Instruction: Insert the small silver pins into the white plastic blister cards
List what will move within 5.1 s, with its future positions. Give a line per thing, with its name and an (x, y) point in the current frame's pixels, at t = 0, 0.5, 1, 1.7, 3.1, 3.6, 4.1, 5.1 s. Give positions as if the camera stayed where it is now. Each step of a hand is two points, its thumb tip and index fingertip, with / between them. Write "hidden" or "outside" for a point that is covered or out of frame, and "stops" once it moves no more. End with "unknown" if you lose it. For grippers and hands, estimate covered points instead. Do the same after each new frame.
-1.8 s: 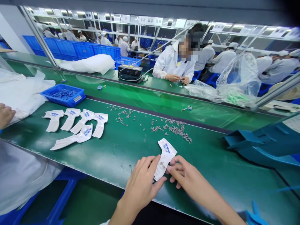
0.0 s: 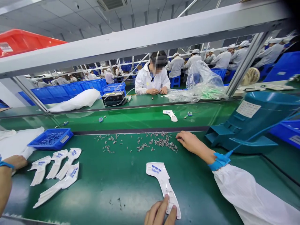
white plastic shell with blue print: hidden (159, 182) (159, 186) (155, 183) (157, 182) (155, 185) (154, 186) (154, 187)
right hand: (179, 138)/(175, 139) (162, 193)/(159, 186) (166, 190)/(169, 200) (164, 185)/(169, 195) (178, 146)/(176, 147) (170, 190)/(172, 196) (172, 191)/(172, 192) (179, 161)/(178, 163)

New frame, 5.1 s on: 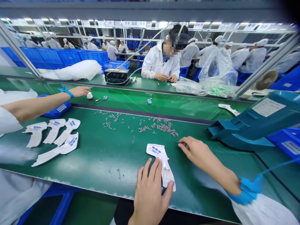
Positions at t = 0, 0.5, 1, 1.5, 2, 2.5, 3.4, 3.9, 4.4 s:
white plastic shell with blue print: (164, 162) (165, 155) (212, 98) stops
white plastic shell with blue print: (60, 150) (60, 150) (58, 150) (89, 153) (122, 157) (141, 151) (156, 166) (157, 166) (160, 166)
left hand: (170, 181)/(163, 162) (157, 174)/(152, 156) (79, 159)/(81, 151) unknown
right hand: (180, 145)/(178, 147) (164, 162)/(163, 162) (181, 110)/(178, 109) (186, 145)/(182, 147) (184, 150)/(181, 153) (174, 158)/(175, 165) (160, 167)/(162, 171) (158, 166)/(161, 166) (165, 152)/(165, 158)

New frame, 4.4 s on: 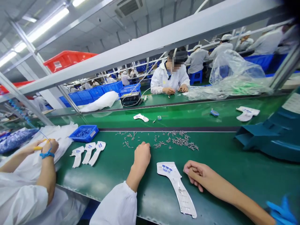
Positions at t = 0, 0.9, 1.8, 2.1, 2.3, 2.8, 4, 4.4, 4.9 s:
white plastic shell with blue print: (177, 184) (177, 184) (174, 180) (172, 179) (174, 182) (175, 182) (155, 141) (160, 115) (160, 115)
white plastic shell with blue print: (97, 152) (97, 152) (97, 152) (97, 152) (97, 152) (97, 152) (97, 152) (98, 151) (126, 163)
white plastic shell with blue print: (89, 152) (89, 152) (89, 152) (89, 152) (89, 152) (89, 152) (89, 152) (88, 150) (115, 161)
white plastic shell with blue print: (78, 156) (78, 156) (78, 156) (78, 156) (78, 156) (78, 156) (78, 156) (75, 155) (100, 163)
left hand: (152, 148)/(150, 146) (173, 181)/(177, 177) (181, 195)/(182, 188) (182, 195)/(183, 193) (184, 198)/(179, 183) (191, 205)/(181, 186) (120, 161)/(118, 154) (98, 149)/(88, 148) (124, 166)/(112, 161)
right hand: (182, 168)/(185, 176) (176, 173)/(175, 180) (184, 189)/(186, 195) (181, 190)/(186, 197) (179, 186)/(185, 194) (179, 185)/(185, 193) (162, 142)/(165, 142) (165, 119)/(164, 119) (200, 151)/(195, 147)

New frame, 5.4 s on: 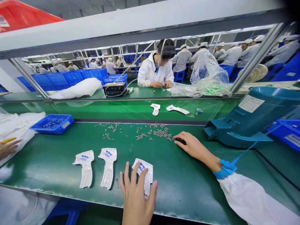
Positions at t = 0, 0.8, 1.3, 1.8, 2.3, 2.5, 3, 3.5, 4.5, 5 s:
white plastic shell with blue print: (146, 175) (151, 181) (151, 181) (151, 181) (151, 181) (151, 181) (151, 181) (151, 181) hidden hidden
left hand: (150, 180)/(149, 170) (168, 142)/(170, 141) (171, 141)/(171, 146) (174, 143)/(174, 141) (174, 144)/(172, 143) (172, 142)/(171, 141) (171, 142)/(173, 137) (173, 141)/(174, 146) unknown
right hand: (176, 141)/(173, 139) (171, 140)/(168, 138) (174, 140)/(171, 138) (174, 140)/(174, 139) (173, 141)/(171, 139) (173, 141)/(172, 142) (173, 140)/(172, 139) (174, 140)/(173, 141) (278, 89)/(271, 93) (177, 130)/(171, 130)

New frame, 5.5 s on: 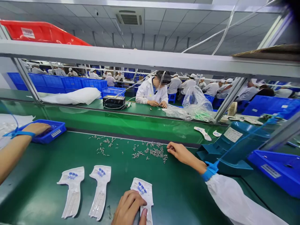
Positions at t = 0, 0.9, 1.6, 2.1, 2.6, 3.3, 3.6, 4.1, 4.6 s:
white plastic shell with blue print: (144, 197) (144, 209) (143, 212) (142, 211) (143, 207) (144, 210) stops
left hand: (140, 207)/(146, 207) (147, 212)/(148, 202) outside/(147, 201) outside/(147, 202) outside/(146, 200) (153, 194)/(156, 187) (154, 190)/(157, 188) (154, 190)/(157, 189) (157, 189)/(157, 189)
right hand: (168, 149)/(167, 150) (148, 199)/(148, 208) (148, 211)/(154, 222) (148, 213)/(149, 212) (166, 164)/(164, 163) (157, 184)/(156, 178) (155, 186)/(154, 179) (156, 186)/(156, 177) (157, 188)/(155, 179)

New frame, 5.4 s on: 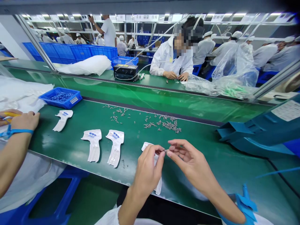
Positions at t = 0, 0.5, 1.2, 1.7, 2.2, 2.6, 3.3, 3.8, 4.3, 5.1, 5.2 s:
small silver pin: hidden hidden hidden hidden hidden hidden hidden hidden (174, 127) (179, 125) (184, 124)
left hand: (163, 153)/(165, 152) (162, 154)/(165, 152) (162, 152)/(166, 157) (167, 154)/(167, 152) (166, 157)/(171, 161) (171, 153)/(171, 164) (153, 157)/(154, 159) (153, 155)/(153, 161) (165, 137)/(168, 135) (178, 124)/(178, 133) (178, 123)/(178, 132)
right hand: (168, 151)/(167, 144) (168, 152)/(168, 144) (173, 156)/(167, 144) (175, 154)/(171, 143) (177, 160)/(167, 149) (184, 158)/(171, 151) (261, 109)/(247, 104) (179, 119)/(177, 120) (175, 128)/(173, 128) (182, 127)/(179, 126) (190, 124)/(187, 124)

